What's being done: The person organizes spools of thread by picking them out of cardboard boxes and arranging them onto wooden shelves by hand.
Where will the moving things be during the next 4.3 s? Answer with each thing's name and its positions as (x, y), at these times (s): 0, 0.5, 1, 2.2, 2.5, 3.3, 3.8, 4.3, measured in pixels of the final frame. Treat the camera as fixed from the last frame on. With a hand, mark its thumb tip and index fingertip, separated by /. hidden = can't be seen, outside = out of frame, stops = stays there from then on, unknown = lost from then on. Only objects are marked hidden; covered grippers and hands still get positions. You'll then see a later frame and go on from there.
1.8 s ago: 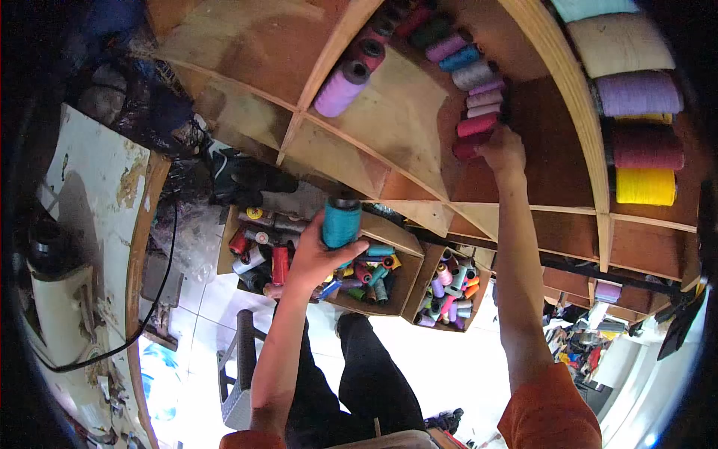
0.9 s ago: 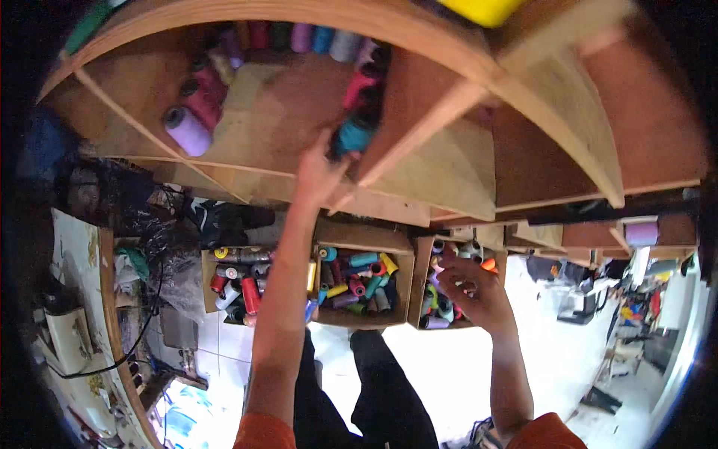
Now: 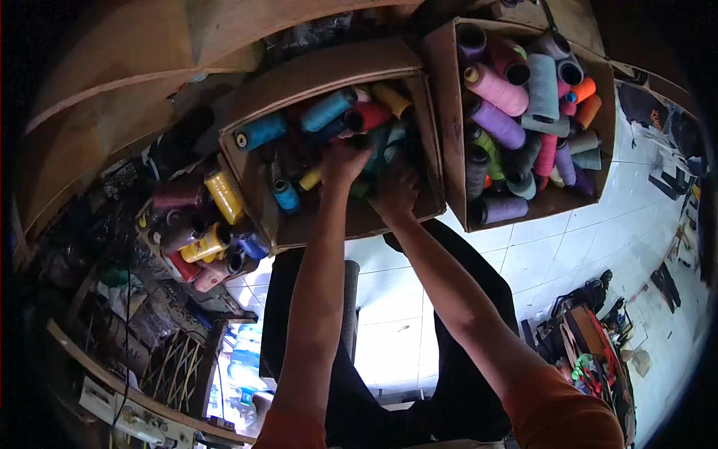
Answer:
light grey thread spool: (393, 170) (394, 181) (395, 193) (76, 348) (76, 358) (105, 369) (50, 339) hidden
pinkish red thread spool: hidden hidden hidden (62, 330) (62, 341) (90, 351) (46, 275) (78, 284)
grey-teal thread spool: hidden hidden (353, 201) (76, 360) (71, 362) (96, 370) (65, 332) (77, 313)
left hand: (374, 150)/(352, 140) (375, 159)/(348, 144) (363, 198)/(354, 181) (80, 377)/(53, 317) (77, 385)/(53, 326) (110, 391)/(85, 351) (73, 363)/(58, 310) (81, 339)/(71, 289)
right hand: (368, 189)/(400, 154) (366, 183)/(390, 159) (383, 224)/(401, 194) unknown

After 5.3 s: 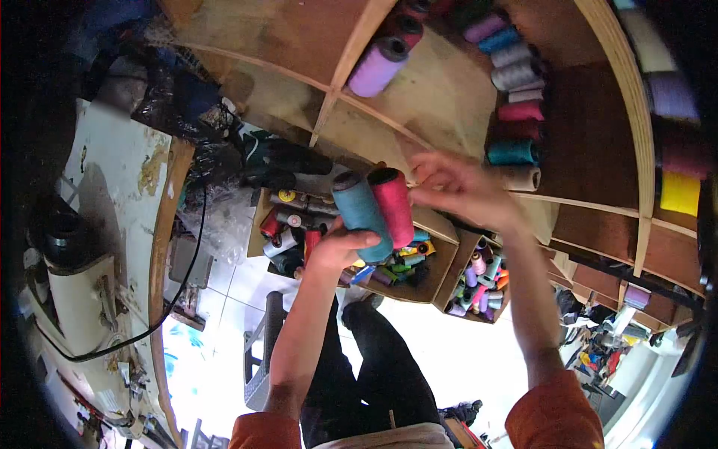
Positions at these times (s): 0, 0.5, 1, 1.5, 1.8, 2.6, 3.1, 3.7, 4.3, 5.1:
pinkish red thread spool: (393, 205) (417, 211) (510, 108) (505, 87) (508, 88) (509, 83) stops
grey-teal thread spool: (361, 216) (378, 229) (358, 235) (364, 252) (409, 213) (510, 103) hidden hidden hidden hidden
purple thread spool: hidden hidden hidden hidden hidden hidden (417, 285) (376, 272) (381, 276) (455, 283)
brown thread spool: hidden hidden hidden hidden hidden hidden hidden hidden (380, 242) (430, 259)
bright blue thread spool: hidden hidden hidden hidden hidden hidden (456, 285) hidden hidden (457, 304)
left hand: (371, 241)/(377, 203) (387, 244)/(392, 202) (377, 253)/(380, 218) (388, 273)/(382, 245) (419, 231)/(403, 188) (510, 127)/(505, 96) (438, 239)/(437, 230) (382, 262)/(388, 241) (384, 259)/(378, 244) (429, 278)/(426, 263)
right hand: (414, 199)/(415, 161) (415, 244)/(437, 199) (514, 118)/(538, 92) (509, 87)/(536, 62) (532, 94)/(550, 87) (506, 303)/(508, 295) (440, 305)/(438, 303) (382, 282)/(392, 266) (386, 285)/(388, 280) (459, 286)/(450, 276)

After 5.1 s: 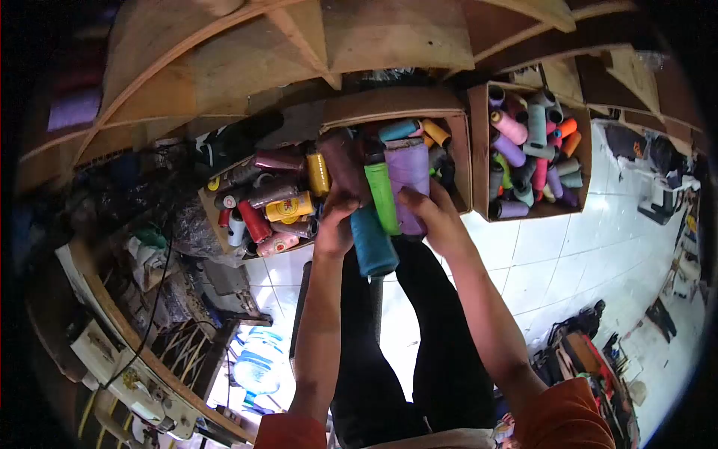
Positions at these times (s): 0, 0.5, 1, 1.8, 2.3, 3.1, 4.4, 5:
purple thread spool: (408, 185) (285, 181) hidden outside outside stops
brown thread spool: (344, 165) (260, 212) (178, 231) (198, 234) (190, 208) (98, 42) (102, 32) (102, 32)
lime green thread spool: (381, 196) (267, 244) (158, 241) (179, 248) (160, 246) (166, 244) (30, 225) hidden
bright blue thread spool: (372, 241) (194, 315) (131, 335) (150, 330) (136, 326) (148, 329) (51, 333) (76, 305)
left hand: (347, 199)/(355, 172) (242, 257)/(271, 234) (170, 281)/(190, 226) (191, 281)/(210, 251) (178, 273)/(205, 225) (195, 279)/(216, 217) (72, 259)/(60, 196) (116, 234)/(107, 211)
right hand: (402, 191)/(395, 176) (252, 195)/(268, 173) unknown

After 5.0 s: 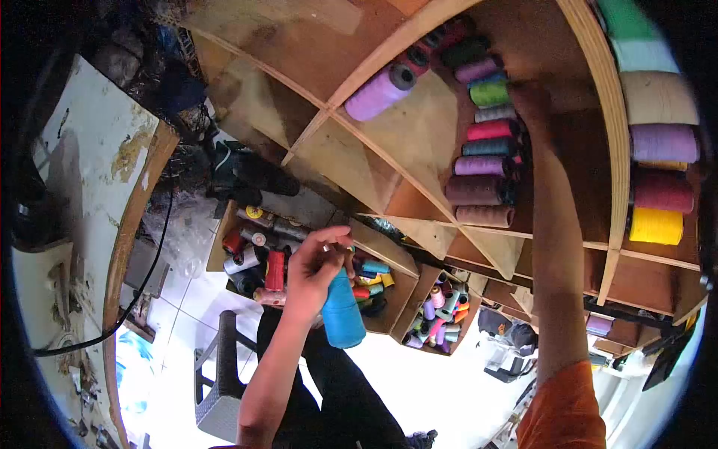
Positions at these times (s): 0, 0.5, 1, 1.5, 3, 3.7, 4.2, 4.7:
bright blue thread spool: (340, 308) (325, 299) (366, 284) (477, 134) hidden hidden hidden hidden
turquoise thread spool: hidden hidden hidden hidden hidden (347, 249) (340, 251) (352, 270)
left hand: (341, 256)/(345, 230) (319, 251)/(325, 221) (365, 204)/(341, 143) (354, 224)/(349, 174) (347, 310)/(344, 304) (353, 267)/(362, 253) (342, 263)/(347, 245) (355, 271)/(351, 261)
right hand: (508, 86)/(514, 80) (505, 90)/(510, 80) (409, 253)/(400, 212) (505, 134)/(514, 112) (431, 286)/(427, 280) (370, 276)/(375, 259) (361, 273)/(372, 254) (368, 289)/(372, 267)

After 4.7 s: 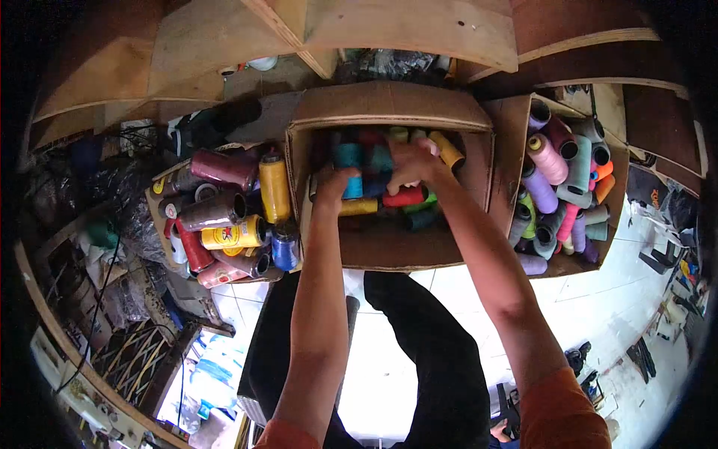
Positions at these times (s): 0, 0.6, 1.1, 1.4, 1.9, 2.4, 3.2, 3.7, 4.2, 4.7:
dusty blue thread spool: (380, 163) (397, 216) (409, 220) (433, 34) outside outside outside stops
turquoise thread spool: (348, 168) (343, 189) (343, 224) (341, 264) (383, 238) (407, 217) (390, 189) (454, 61) outside outside
crimson thread spool: hidden (369, 174) (309, 221) (312, 252) (345, 242) (368, 218) (353, 203) (362, 195) (385, 189) (391, 191)
left hand: (357, 167)/(351, 154) (365, 211)/(346, 175) (321, 238)/(332, 203) (333, 279)/(347, 240) (362, 252)/(389, 218) (393, 236)/(412, 199) (377, 219)/(383, 182) (401, 208)/(398, 194) (418, 209)/(408, 206) (425, 213)/(409, 201)
right hand: (394, 191)/(391, 146) (398, 252)/(390, 186) (383, 240)/(390, 205) (477, 53)/(481, 45) outside outside (417, 222)/(416, 190) (500, 66)/(489, 61) outside outside

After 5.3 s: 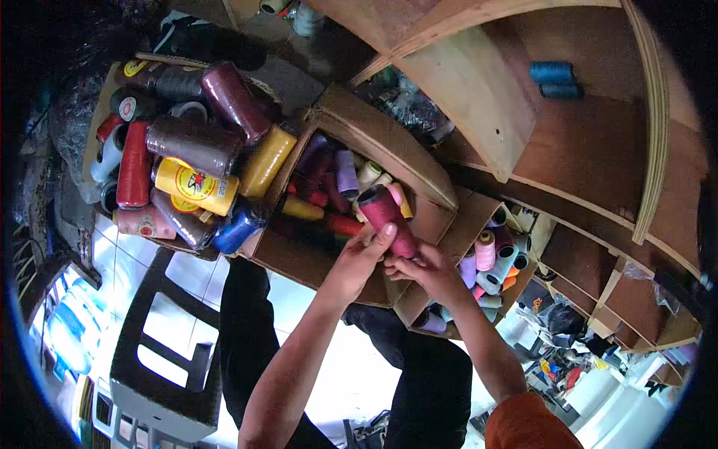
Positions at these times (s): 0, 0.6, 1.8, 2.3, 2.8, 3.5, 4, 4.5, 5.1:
crimson thread spool: (387, 221) (538, 78) (543, 54) stops
light pink thread spool: (395, 194) (395, 194) (372, 207) (331, 234) (310, 218) (338, 222) (339, 220) (348, 207) (367, 211)
lavender thread spool: (347, 173) (347, 173) (347, 173) (347, 173) (340, 219) (319, 234) (316, 234) stops
cream thread spool: (368, 174) (368, 174) (368, 174) (368, 174) (368, 174) (363, 178) (382, 225) (342, 241) (354, 243)
cream thread spool: (381, 182) (381, 182) (381, 182) (381, 182) (381, 182) (379, 188) (401, 250) (408, 262) (459, 255)
left hand: (389, 227)/(399, 225) (415, 263)/(389, 231) (367, 244)/(362, 237) (356, 229)/(342, 220) (337, 212)/(328, 203) (337, 229)/(331, 208) (332, 235)/(339, 206) (308, 234)/(340, 199) (312, 229)/(348, 195)
right hand: (397, 262)/(390, 248) (563, 99)/(573, 97) (386, 208)/(377, 191) (362, 188)/(370, 176) (338, 252)/(352, 225) (354, 165)/(392, 177) (395, 241)/(393, 185) (424, 246)/(400, 197) (498, 218)/(445, 203)

